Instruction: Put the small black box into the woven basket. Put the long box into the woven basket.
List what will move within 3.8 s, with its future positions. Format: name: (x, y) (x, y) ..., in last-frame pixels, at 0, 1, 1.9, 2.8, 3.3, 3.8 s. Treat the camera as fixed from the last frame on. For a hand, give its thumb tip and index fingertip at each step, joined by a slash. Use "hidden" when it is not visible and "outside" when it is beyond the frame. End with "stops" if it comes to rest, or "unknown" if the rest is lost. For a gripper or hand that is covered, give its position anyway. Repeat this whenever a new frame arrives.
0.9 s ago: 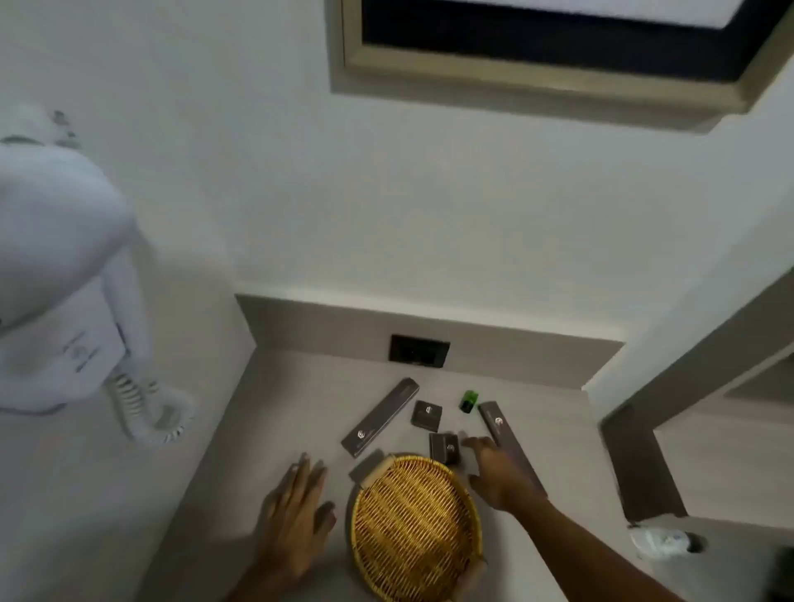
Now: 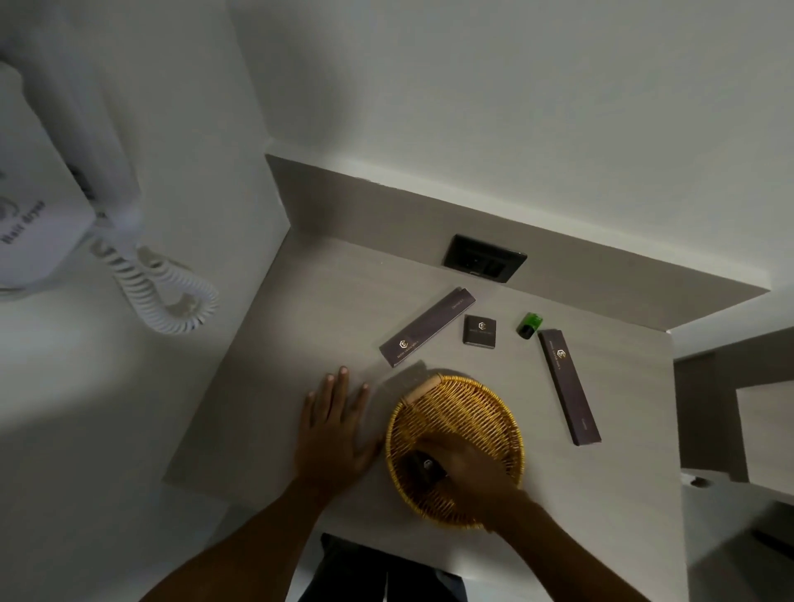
small black box: (479, 331) (482, 347) (445, 451) stops
long dark purple box: (569, 386) (569, 386) (569, 386) (521, 441) (495, 473) (481, 473)
right hand: (435, 469)/(415, 436) (497, 365)/(485, 329) (455, 469)/(454, 422) (511, 426)/(566, 397) (491, 441)/(548, 437) (456, 333)/(443, 299)

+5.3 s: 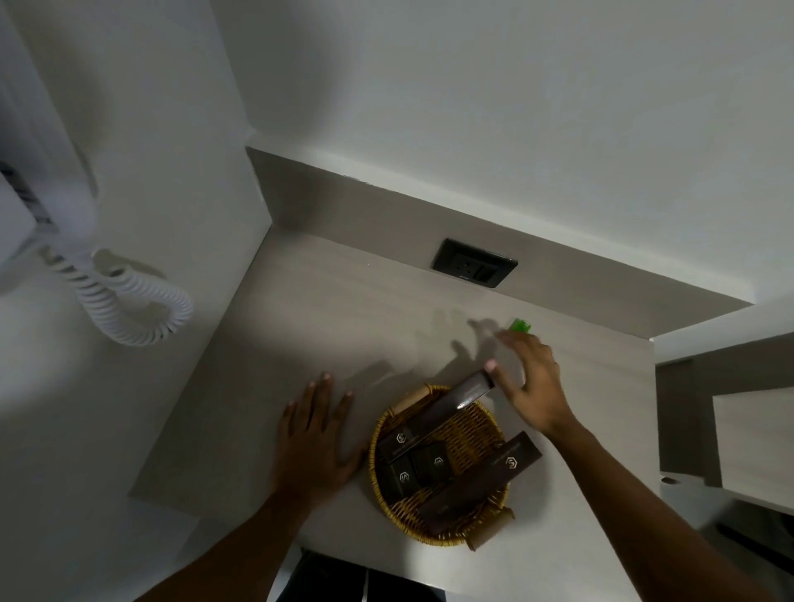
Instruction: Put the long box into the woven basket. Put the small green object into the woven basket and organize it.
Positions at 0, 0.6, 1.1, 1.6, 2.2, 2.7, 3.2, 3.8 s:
small green bottle with black cap: (519, 329) (542, 341) (474, 437) (473, 439) (472, 450) (485, 462) stops
round woven basket: (439, 464) (439, 464) (439, 464) (439, 464) (439, 464) (439, 464) (441, 471) (458, 451)
left hand: (364, 444)/(345, 391) (364, 446)/(345, 393) (366, 447)/(347, 394) (363, 448)/(346, 393) (367, 448)/(344, 394) (354, 434)/(346, 400) (397, 406)/(393, 397) (409, 425)/(397, 404)
right hand: (490, 364)/(499, 335) (547, 348)/(552, 346) (475, 448)/(483, 432) (474, 445)/(484, 432) (472, 447)/(484, 426) (523, 480)/(537, 474) (491, 514)/(496, 536) (529, 456)/(529, 463)

